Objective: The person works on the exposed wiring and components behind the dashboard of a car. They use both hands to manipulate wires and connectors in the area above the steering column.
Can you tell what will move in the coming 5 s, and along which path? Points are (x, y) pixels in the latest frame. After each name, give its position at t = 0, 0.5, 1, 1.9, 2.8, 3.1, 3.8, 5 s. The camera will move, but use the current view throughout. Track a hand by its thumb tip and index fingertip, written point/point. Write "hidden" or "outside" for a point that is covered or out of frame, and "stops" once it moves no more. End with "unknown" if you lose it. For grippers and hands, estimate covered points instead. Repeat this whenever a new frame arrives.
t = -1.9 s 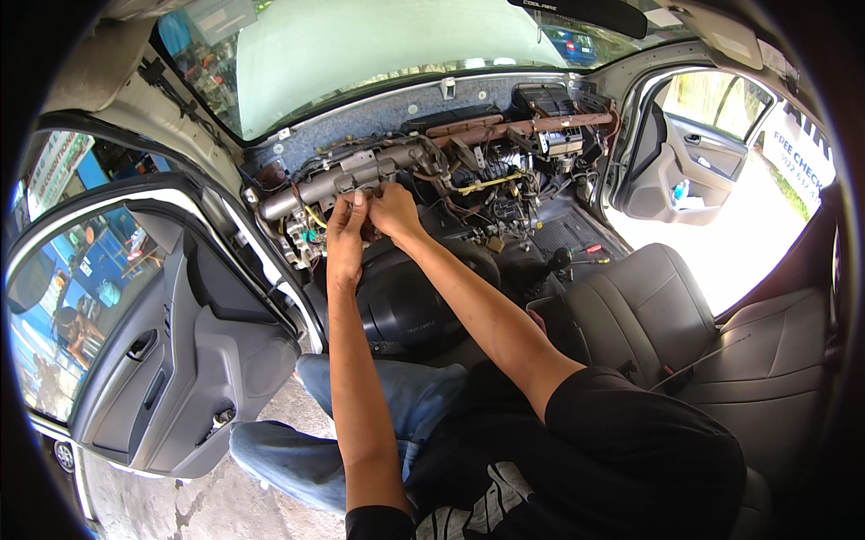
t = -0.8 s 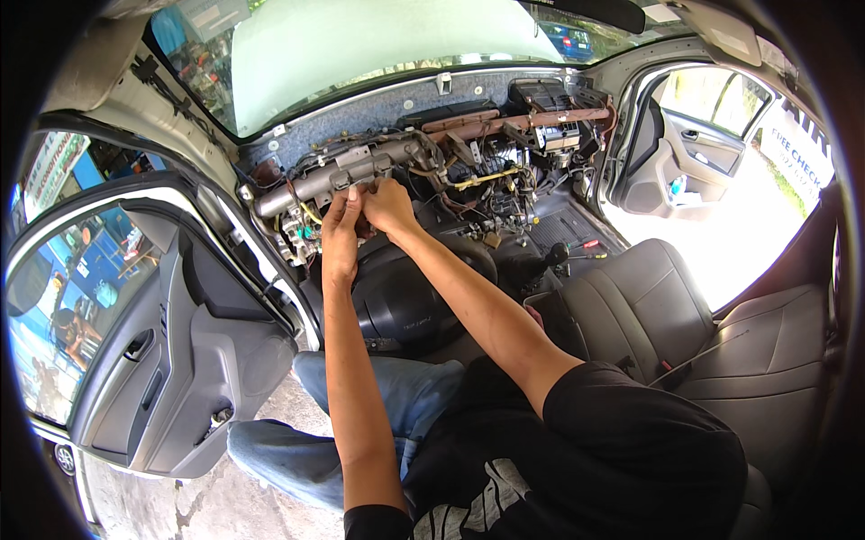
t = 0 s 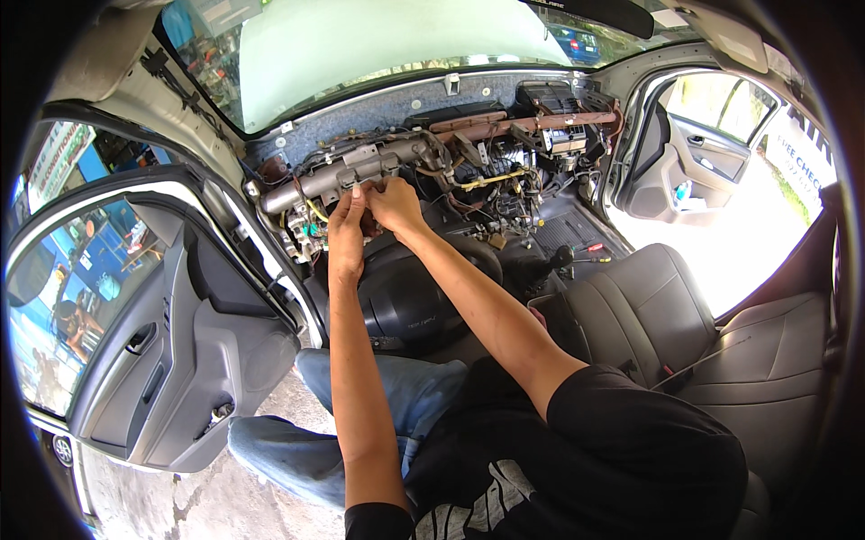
right hand: (367, 188)/(376, 196) (370, 193)/(374, 194) (366, 188)/(376, 196) (367, 189)/(376, 196) (366, 189)/(375, 194) (367, 190)/(374, 193) (368, 190)/(376, 194) (371, 170)/(374, 193)

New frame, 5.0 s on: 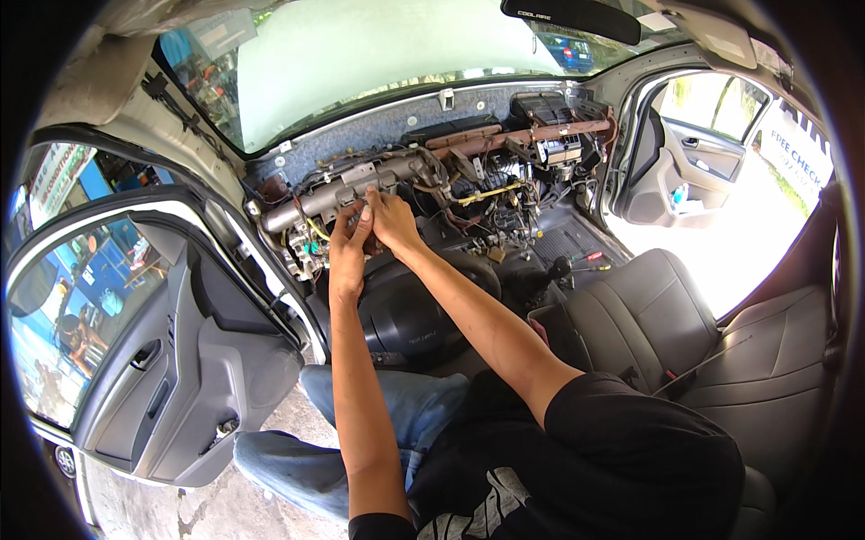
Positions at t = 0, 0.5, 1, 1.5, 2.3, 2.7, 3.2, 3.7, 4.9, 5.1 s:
left hand: (366, 209)/(372, 205) (376, 211)/(362, 195) (372, 212)/(355, 192) (372, 211)/(350, 187) (376, 211)/(355, 186) (376, 211)/(357, 185) (376, 212)/(357, 186) (375, 210)/(355, 187) (368, 194)/(344, 195) (366, 195)/(352, 193)
right hand: (368, 188)/(372, 211) (340, 202)/(358, 208) (335, 206)/(352, 208) (335, 207)/(352, 204) (338, 206)/(354, 195) (337, 206)/(363, 182) (336, 208)/(365, 181) (337, 208)/(364, 181) (378, 186)/(383, 171) (374, 188)/(382, 175)

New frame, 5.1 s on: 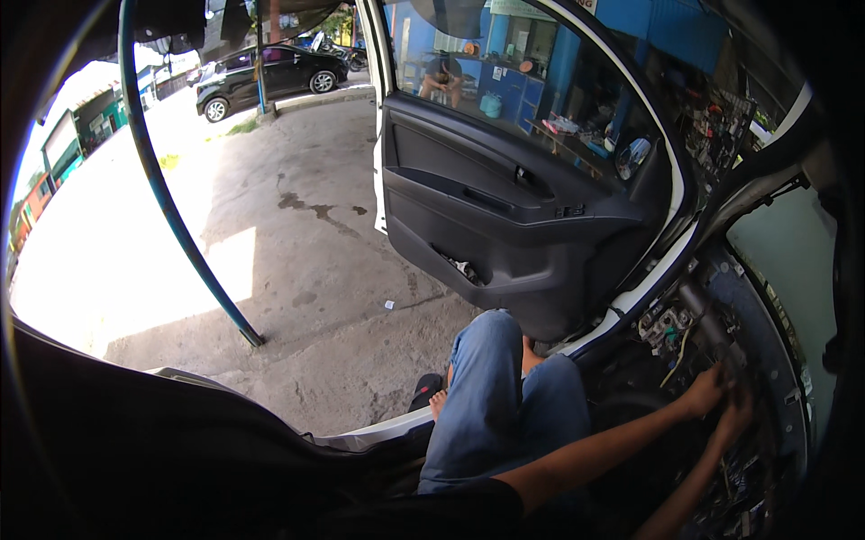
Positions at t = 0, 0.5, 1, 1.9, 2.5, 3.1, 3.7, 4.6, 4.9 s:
left hand: (731, 379)/(728, 362) (728, 379)/(726, 371) (730, 377)/(729, 377) (725, 376)/(724, 377) (717, 367)/(714, 377) (719, 362)/(715, 370) (719, 368)/(719, 368) (723, 375)/(728, 371) (724, 375)/(728, 371)
right hand: (734, 381)/(741, 380) (730, 381)/(735, 379) (728, 380)/(736, 379) (727, 383)/(731, 377) (715, 377)/(721, 378) (716, 372)/(717, 377) (721, 374)/(719, 377) stops

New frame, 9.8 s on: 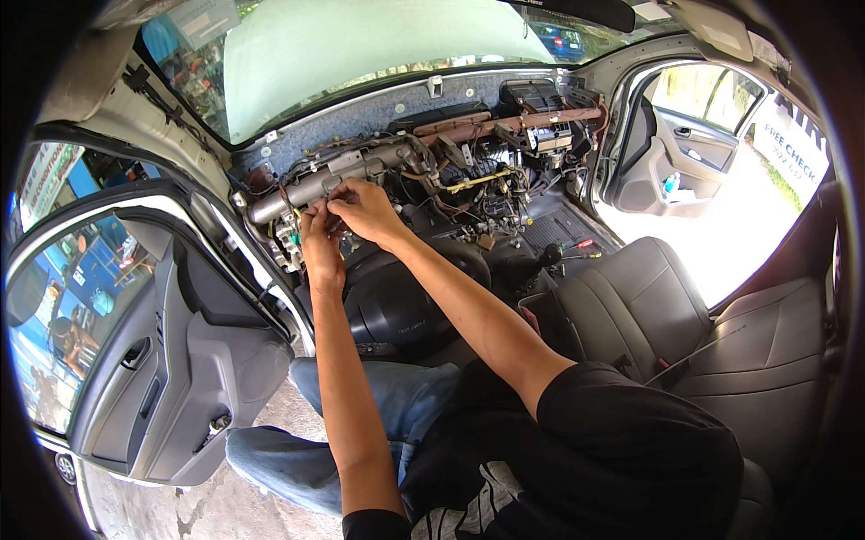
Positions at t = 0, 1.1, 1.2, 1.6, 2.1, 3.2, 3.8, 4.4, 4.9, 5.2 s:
right hand: (333, 204)/(335, 201) (333, 207)/(333, 206) (333, 206)/(333, 204) (334, 204)/(336, 199) (333, 206)/(334, 203) (345, 204)/(347, 202) (355, 199)/(356, 200) stops

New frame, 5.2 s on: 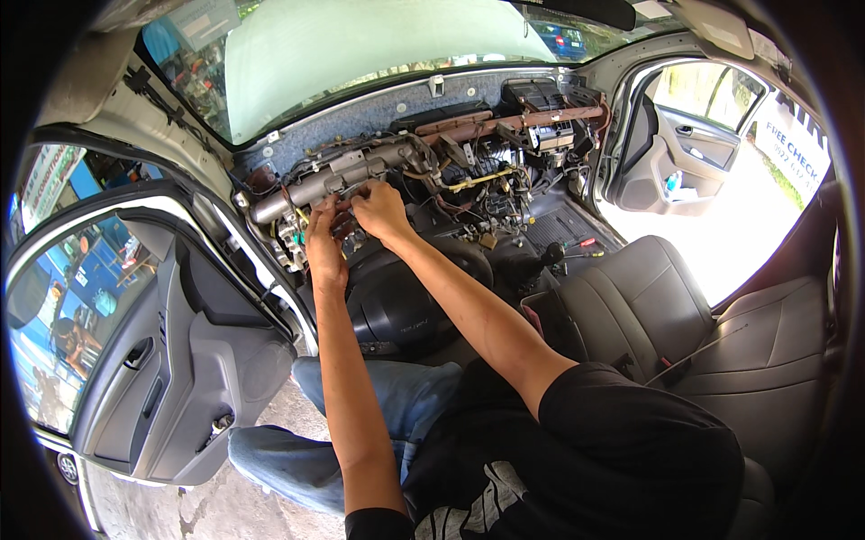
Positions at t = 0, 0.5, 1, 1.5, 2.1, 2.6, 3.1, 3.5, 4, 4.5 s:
dark wiring harness with connector: (345, 202) (345, 201) (344, 201) (346, 201) (345, 201) (345, 203) (345, 202) (346, 202) (340, 210) (319, 215)
left hand: (327, 203)/(336, 193) (327, 204)/(336, 194) (326, 204)/(336, 193) (326, 205)/(336, 193) (325, 205)/(337, 194) (325, 206)/(336, 195) (325, 205)/(336, 195) (327, 206)/(338, 195) (325, 210)/(335, 199) (303, 208)/(315, 199)
right hand: (357, 198)/(358, 199) (357, 198)/(359, 197) (357, 197)/(359, 197) (360, 193)/(361, 195) (357, 203)/(356, 201) (358, 204)/(357, 201) (360, 203)/(357, 201) (359, 200)/(358, 199) (353, 202)/(352, 200) (335, 208)/(342, 204)

